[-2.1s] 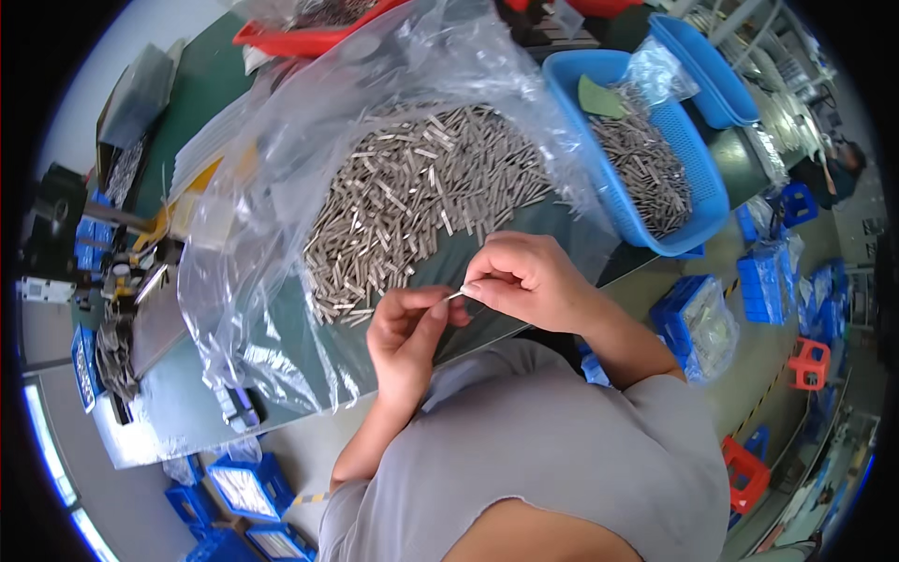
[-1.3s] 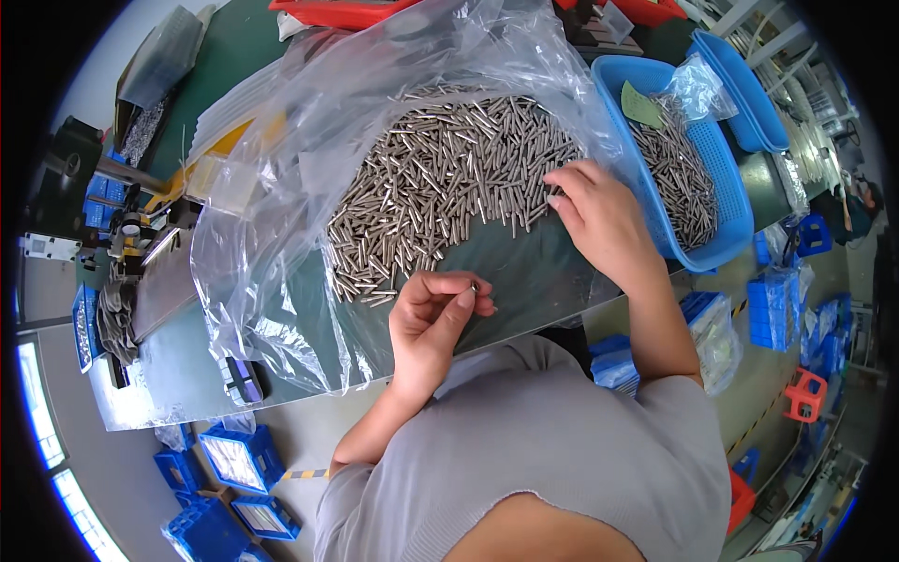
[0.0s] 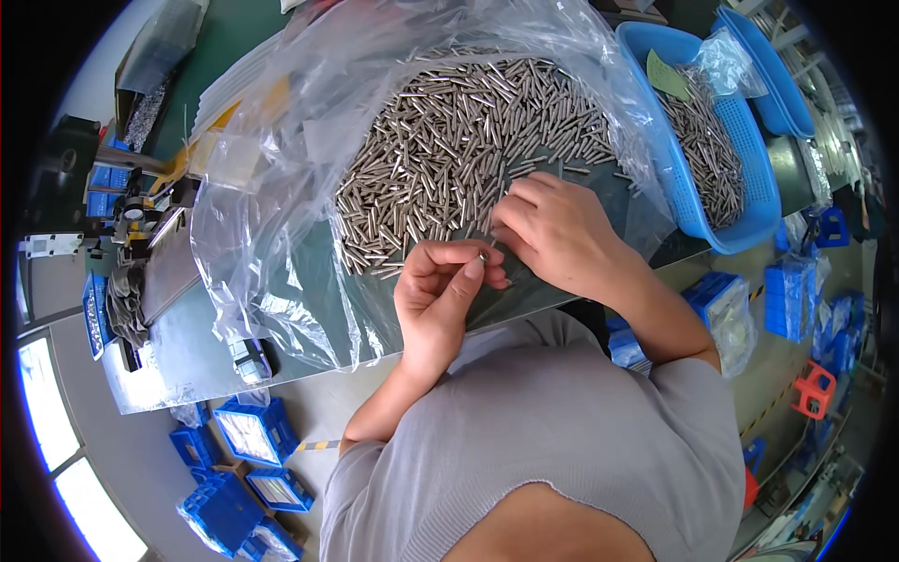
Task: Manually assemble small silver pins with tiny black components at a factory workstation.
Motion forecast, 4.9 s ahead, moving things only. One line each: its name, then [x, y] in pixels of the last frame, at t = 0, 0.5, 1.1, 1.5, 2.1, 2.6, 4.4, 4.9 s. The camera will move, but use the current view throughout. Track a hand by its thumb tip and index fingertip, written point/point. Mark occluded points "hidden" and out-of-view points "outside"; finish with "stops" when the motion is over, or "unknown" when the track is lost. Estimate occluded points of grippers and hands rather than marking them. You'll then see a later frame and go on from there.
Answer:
silver pin: hidden hidden hidden hidden [541, 211] [524, 245] hidden hidden
right hand: [514, 229]/[512, 220] [516, 237]/[510, 234] [510, 245]/[507, 240] [515, 245]/[512, 234] [558, 211]/[559, 194] [545, 239]/[555, 230] [541, 202]/[543, 193] [541, 193]/[544, 190]

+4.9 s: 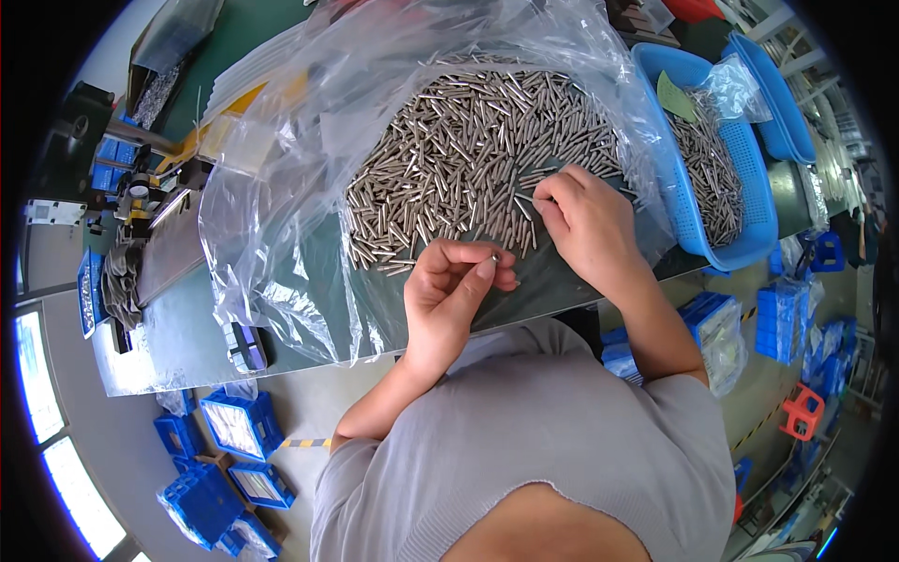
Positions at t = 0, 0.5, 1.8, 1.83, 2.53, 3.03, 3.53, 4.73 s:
silver pin: [527, 198] [516, 253] hidden hidden hidden hidden hidden hidden
silver pin: hidden hidden hidden hidden [498, 255] [539, 234] hidden hidden
silver pin: [523, 209] [523, 209] [523, 209] [523, 209] [523, 209] [523, 209] [523, 209] [511, 252]
right hand: [548, 203]/[551, 200] [535, 238]/[543, 234] [544, 208]/[541, 199] [545, 206]/[544, 199] [509, 253]/[510, 249] [563, 215]/[554, 216] [537, 215]/[542, 198] [526, 242]/[528, 237]

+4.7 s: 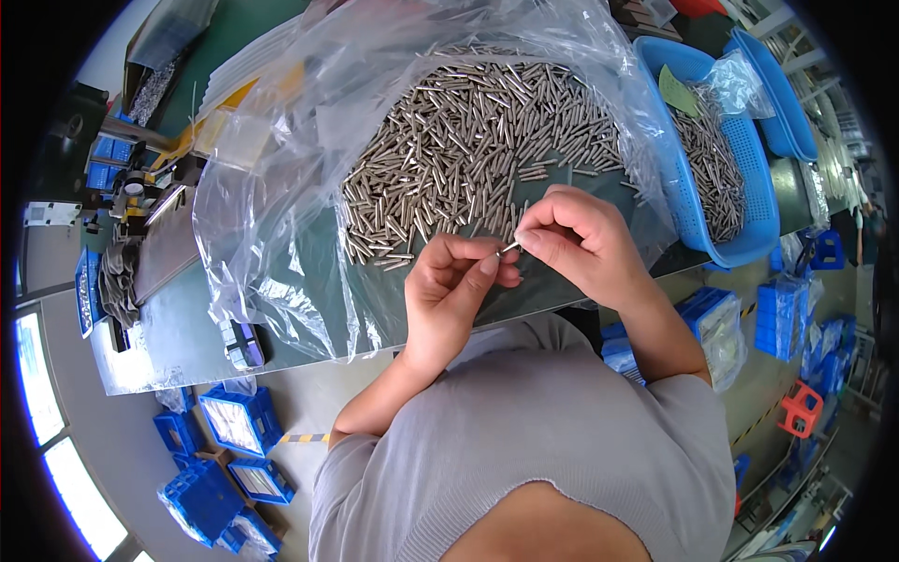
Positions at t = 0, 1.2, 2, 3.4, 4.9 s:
silver pin: hidden [528, 211] [502, 250] hidden hidden
right hand: [527, 236]/[529, 231] [547, 208]/[550, 198] [513, 245]/[519, 239] [557, 231]/[560, 221] [542, 237]/[539, 226]

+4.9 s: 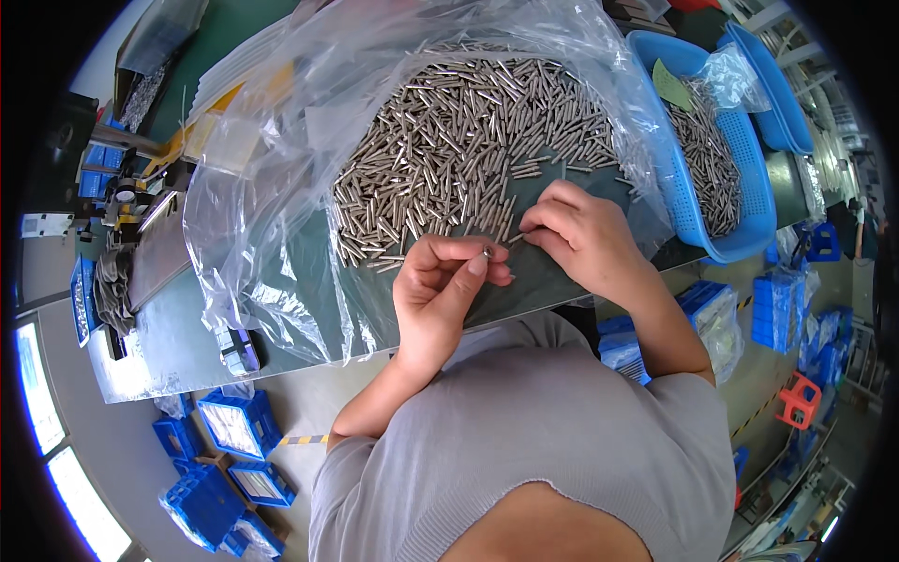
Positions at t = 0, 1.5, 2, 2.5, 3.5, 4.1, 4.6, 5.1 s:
silver pin: hidden hidden hidden hidden hidden hidden [506, 240] [491, 250]
right hand: [536, 235]/[533, 224] [534, 227]/[528, 215] [533, 237]/[533, 223] [530, 235]/[527, 229] [604, 175]/[585, 177] [530, 227]/[535, 213] [522, 226]/[517, 225] [500, 249]/[503, 248]

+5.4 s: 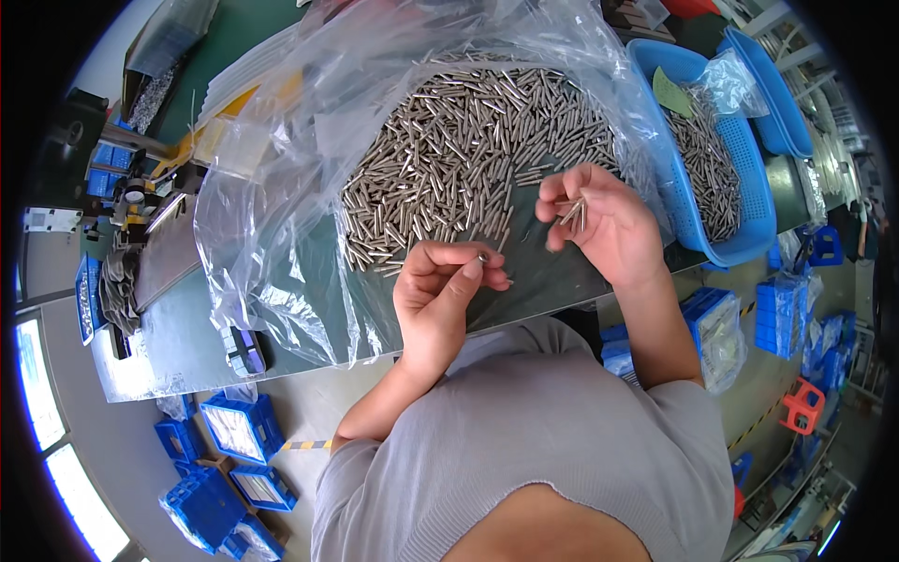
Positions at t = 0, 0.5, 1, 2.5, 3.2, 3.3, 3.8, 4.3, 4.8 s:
silver pin: hidden hidden hidden hidden [513, 225] [516, 229] [505, 258] [500, 272] [492, 250]
right hand: [576, 184]/[563, 189] [528, 241]/[524, 230] [535, 233]/[539, 227] [665, 171]/[668, 152] [535, 225]/[536, 214] [537, 227]/[542, 218] [521, 256]/[528, 247] [505, 257]/[511, 255] [504, 244]/[505, 241]

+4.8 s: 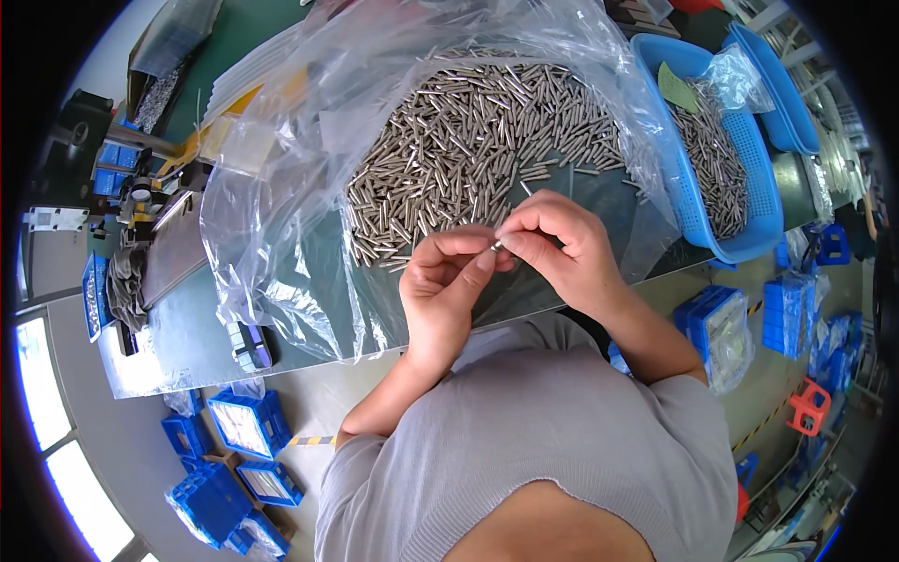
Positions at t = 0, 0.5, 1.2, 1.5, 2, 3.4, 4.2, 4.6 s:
silver pin: [499, 244] [498, 252] [595, 183] hidden hidden hidden hidden hidden
silver pin: [527, 188] [527, 188] [527, 188] [527, 188] [507, 249] [568, 212] hidden hidden
right hand: [511, 238]/[512, 236] [508, 254]/[508, 246] [617, 156]/[601, 152] [549, 205]/[552, 191] [531, 243]/[537, 238] [590, 191]/[578, 194] [534, 229]/[540, 222] [521, 237]/[527, 234]

